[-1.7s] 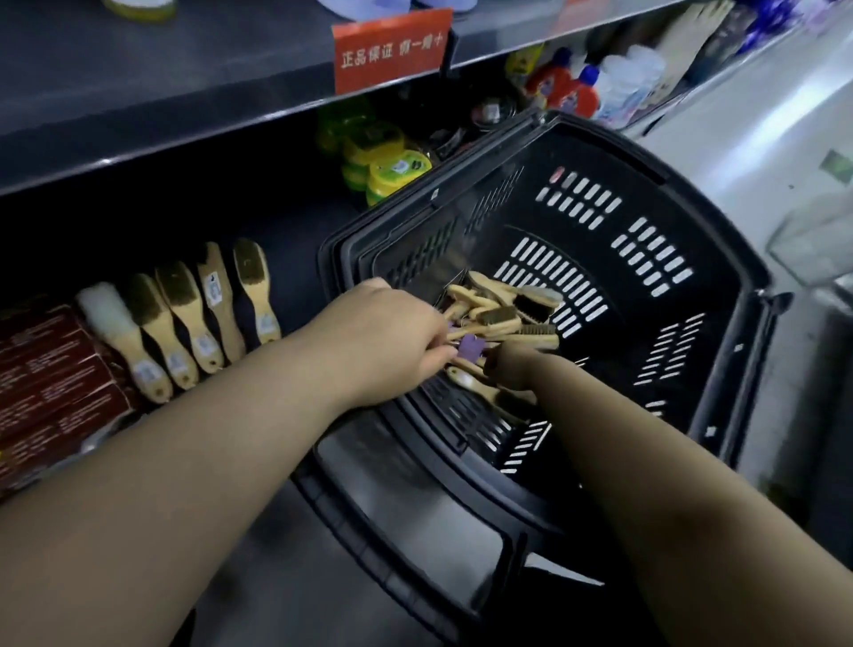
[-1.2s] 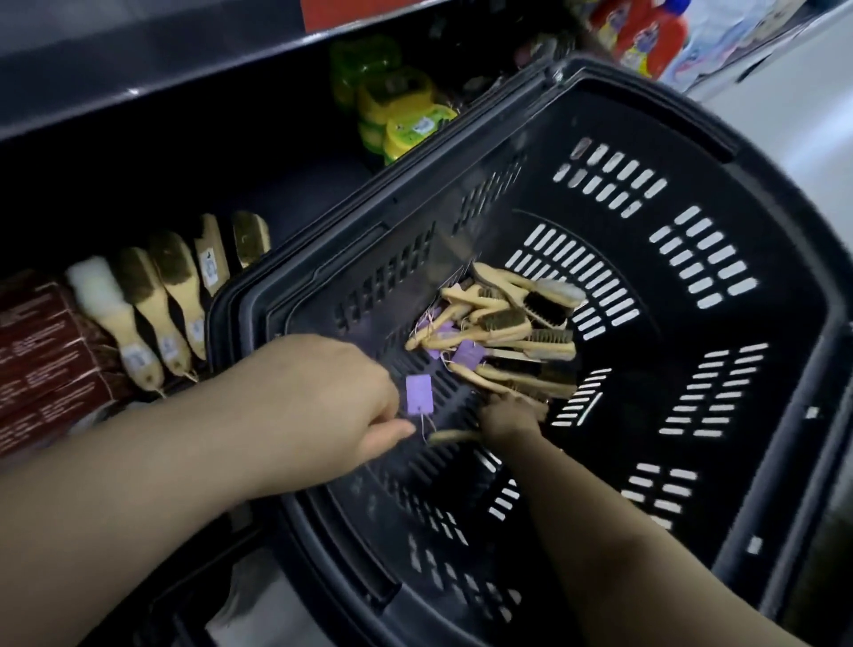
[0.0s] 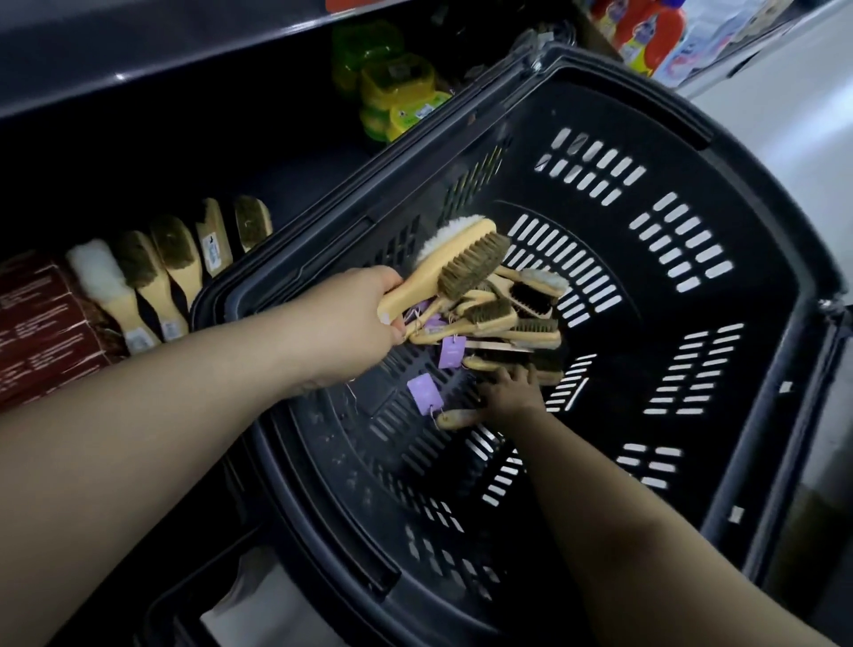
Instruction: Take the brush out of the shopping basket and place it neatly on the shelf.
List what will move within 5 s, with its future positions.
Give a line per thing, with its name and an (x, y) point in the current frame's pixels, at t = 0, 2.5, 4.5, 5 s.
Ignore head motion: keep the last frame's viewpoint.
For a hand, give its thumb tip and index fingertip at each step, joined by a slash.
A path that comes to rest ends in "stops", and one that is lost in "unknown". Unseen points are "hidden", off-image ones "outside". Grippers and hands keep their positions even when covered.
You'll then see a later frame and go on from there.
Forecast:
wooden brush with olive and white bristles: (437, 265) (416, 247) (350, 211) (337, 211)
wooden brush with olive bristles and purple tag: (461, 277) (455, 271) (417, 230) (402, 230)
flat wooden brush with black bristles: (467, 418) (449, 356) (419, 312) (408, 314)
left hand: (405, 323)/(415, 319) (425, 332)/(429, 301) (404, 342)/(400, 307) unknown
right hand: (479, 405)/(480, 391) (476, 344)/(482, 331) unknown

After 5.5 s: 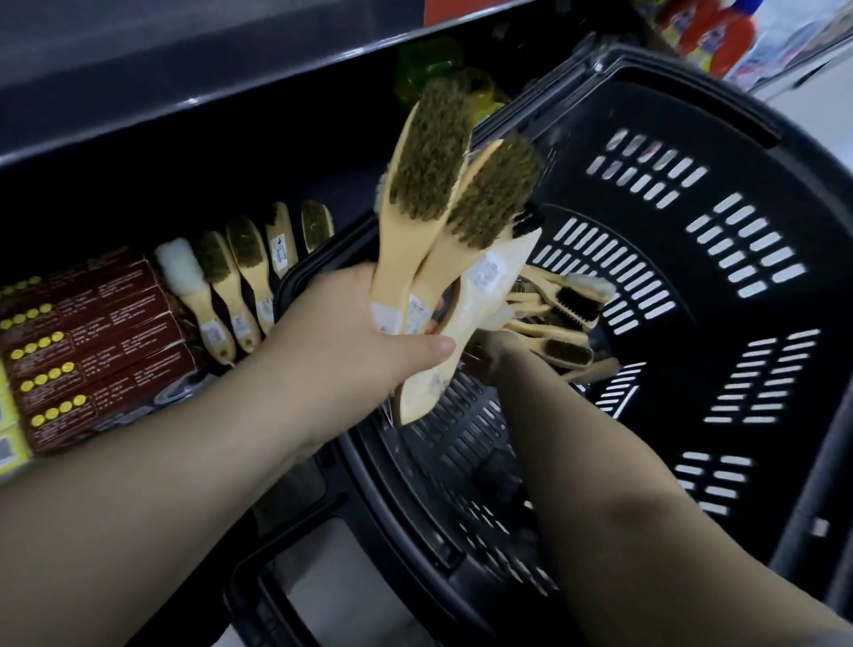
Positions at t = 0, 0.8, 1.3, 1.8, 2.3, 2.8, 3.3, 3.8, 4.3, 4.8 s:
wooden brush with olive and white bristles: (416, 207) outside outside (12, 339) (75, 290) (149, 266) (156, 262) (181, 261) (191, 262) (187, 256)
wooden brush with olive bristles and purple tag: (473, 227) (85, 299) outside (94, 312) (133, 271) (198, 252) (208, 245) (234, 254) (246, 254) (244, 248)
flat wooden brush with black bristles: (471, 313) (142, 410) (40, 404) (144, 352) (175, 292) (229, 270) (246, 257) (377, 225) (370, 226) (361, 222)
wooden brush with olive bristles and string loop: (493, 320) hidden (99, 396) (218, 462) (316, 252) (309, 238) (161, 202) stops
left hand: (458, 342)/(451, 308) (168, 435)/(145, 393) (94, 423)/(40, 416) (186, 379)/(151, 361) (199, 324)/(178, 306) (248, 307)/(227, 286) (251, 300)/(233, 282) (258, 302)/(251, 297) (264, 292)/(243, 282) (270, 283)/(245, 271)
right hand: (466, 332)/(456, 337) (245, 221)/(178, 270) (237, 311)/(240, 334) (336, 353)/(323, 388) (368, 311)/(378, 312) (360, 277)/(357, 268) (241, 267)/(229, 273) (389, 261)/(384, 244) (382, 251)/(375, 247) (237, 271)/(229, 281)

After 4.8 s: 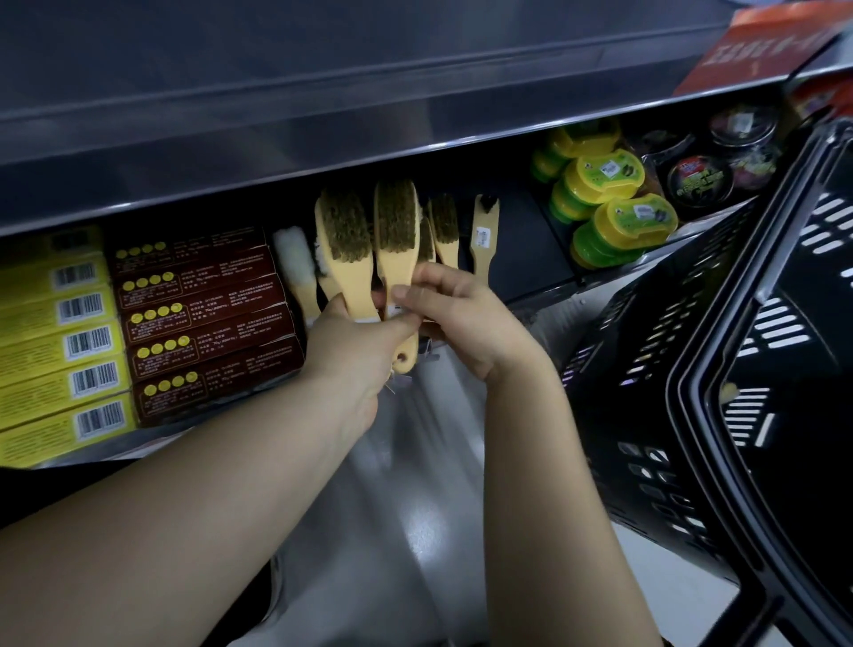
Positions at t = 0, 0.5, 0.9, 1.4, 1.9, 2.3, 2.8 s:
wooden brush with olive and white bristles: (346, 263) (349, 264) (375, 269) (410, 282) (514, 222) (534, 234) hidden
wooden brush with olive bristles and purple tag: (397, 264) (512, 244) (514, 246) (509, 244) stops
left hand: (418, 304)/(396, 288) (355, 290)/(372, 293) (380, 296)/(393, 293) (427, 308)/(422, 297) (433, 284)/(434, 270) (422, 294)/(444, 282) (496, 283)/(530, 280)
right hand: (392, 287)/(384, 297) (513, 277)/(499, 271) (510, 285)/(507, 284) (514, 274)/(513, 273) (494, 272)/(491, 255) (528, 267)/(524, 257) (555, 181)/(572, 152)

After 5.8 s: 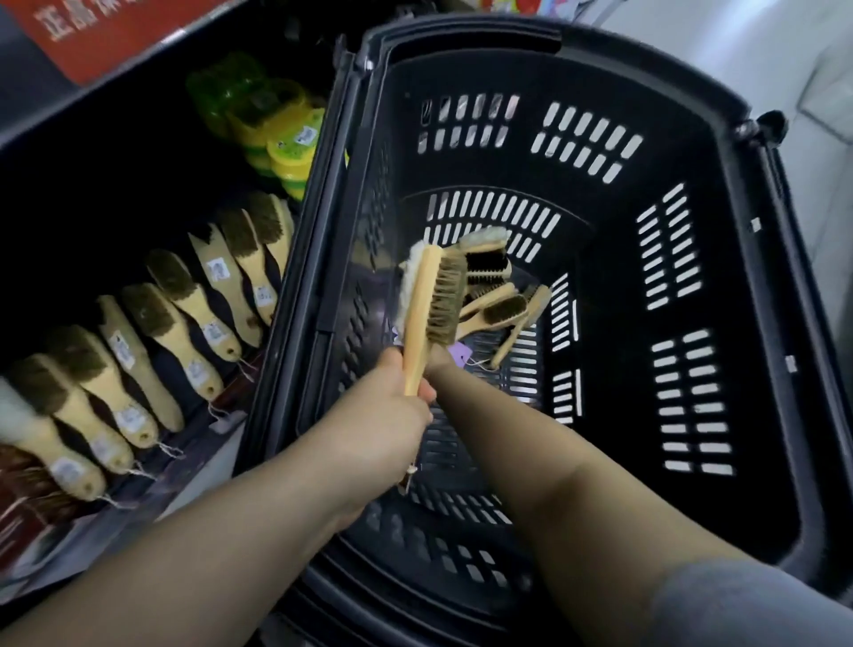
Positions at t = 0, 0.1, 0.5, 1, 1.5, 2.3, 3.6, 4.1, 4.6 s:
double-sided wooden brush: (426, 313) (421, 315) (419, 312) (408, 305) (402, 298) (380, 301) (404, 332) (383, 325) (380, 328)
double-sided wooden brush with tag: hidden hidden hidden (450, 330) (453, 304) (437, 290) (474, 310) (437, 308) (446, 304)
slim wooden brush with dark bristles: (520, 327) (520, 327) (520, 327) (520, 327) (520, 327) (527, 313) (438, 273) (423, 262) (409, 252)
left hand: (422, 394)/(438, 376) (420, 394)/(434, 376) (417, 392)/(433, 371) (418, 369)/(437, 351) (434, 324)/(450, 310) (425, 363)/(429, 338) (471, 372)/(447, 333) (436, 395)/(436, 358) (439, 388)/(445, 369)

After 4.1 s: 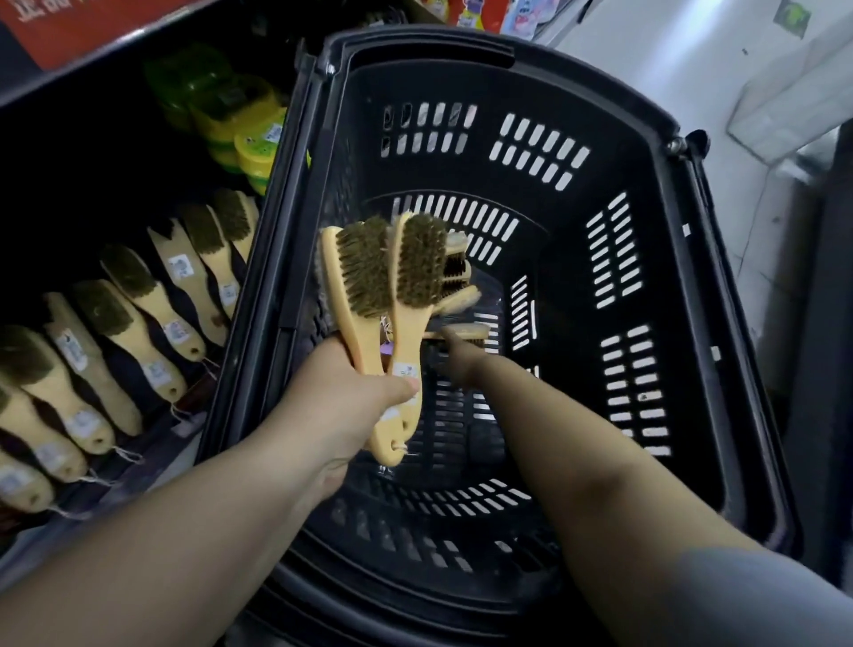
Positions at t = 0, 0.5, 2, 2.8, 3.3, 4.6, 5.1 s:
double-sided wooden brush: (360, 320) (359, 323) (372, 316) (365, 324) (368, 324) outside outside
double-sided wooden brush with tag: (413, 304) (423, 299) (429, 292) (408, 298) (407, 293) outside outside
slim wooden brush with dark bristles: (402, 259) (388, 248) (392, 238) hidden hidden hidden hidden
wooden brush with olive bristles and price sticker: (456, 334) (465, 336) (494, 343) (436, 355) (454, 327) hidden outside
wooden brush with olive bristles and price sticker: hidden hidden hidden hidden (471, 328) outside outside
left hand: (413, 387)/(412, 352) (416, 380)/(421, 362) (428, 351)/(430, 342) (445, 382)/(437, 363) (438, 376)/(436, 355) outside outside

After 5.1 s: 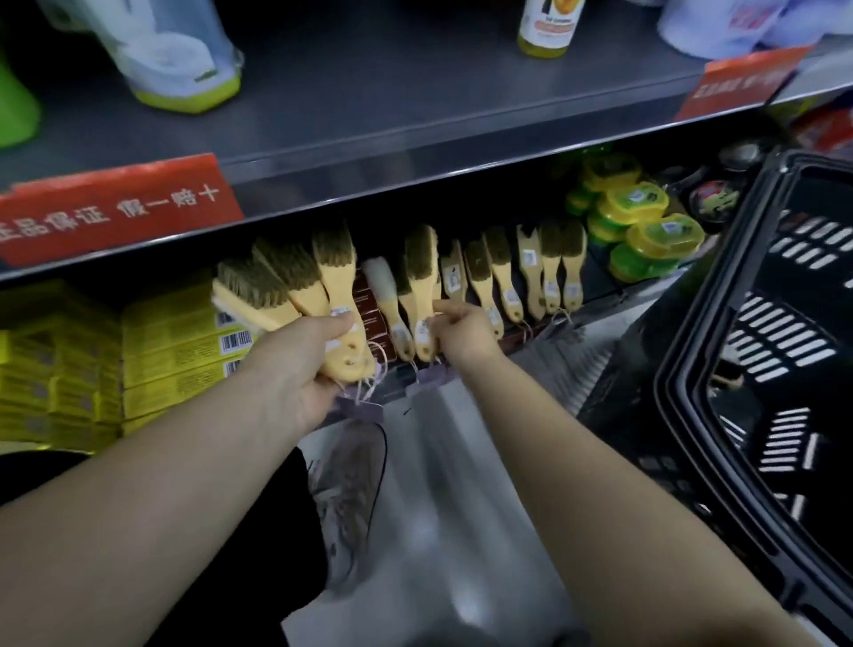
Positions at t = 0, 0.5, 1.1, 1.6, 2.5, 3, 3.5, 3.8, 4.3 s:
double-sided wooden brush: (273, 313) (308, 312) (334, 291) (337, 302) (360, 297) (345, 292) (350, 284) (371, 294) (386, 293)
double-sided wooden brush with tag: (301, 284) (335, 279) (377, 273) (381, 286) (403, 279) (448, 270) (439, 281) (445, 270) (441, 258)
slim wooden brush with dark bristles: hidden hidden hidden hidden hidden (367, 267) (380, 258) (401, 267) (415, 303)
wooden brush with olive bristles and price sticker: (340, 287) (369, 284) (458, 269) (419, 284) (416, 291) stops
wooden brush with olive bristles and price sticker: (422, 289) (407, 284) (394, 272) (394, 272) (394, 272) (394, 272) (394, 272) hidden hidden
left hand: (358, 319)/(346, 313) (380, 324)/(367, 322) (395, 309)/(389, 308) (397, 324)/(392, 322) (417, 314)/(409, 315) (376, 287)/(382, 300) (386, 288)/(387, 286) (404, 301)/(400, 300) (410, 309)/(416, 295)
right hand: (433, 321)/(430, 309) (412, 323)/(407, 317) (456, 275)/(444, 288) (431, 300)/(433, 276) (416, 285)/(405, 307) (457, 293)/(462, 280) (441, 309)/(441, 311) (439, 274)/(424, 289) (421, 294)/(410, 286)

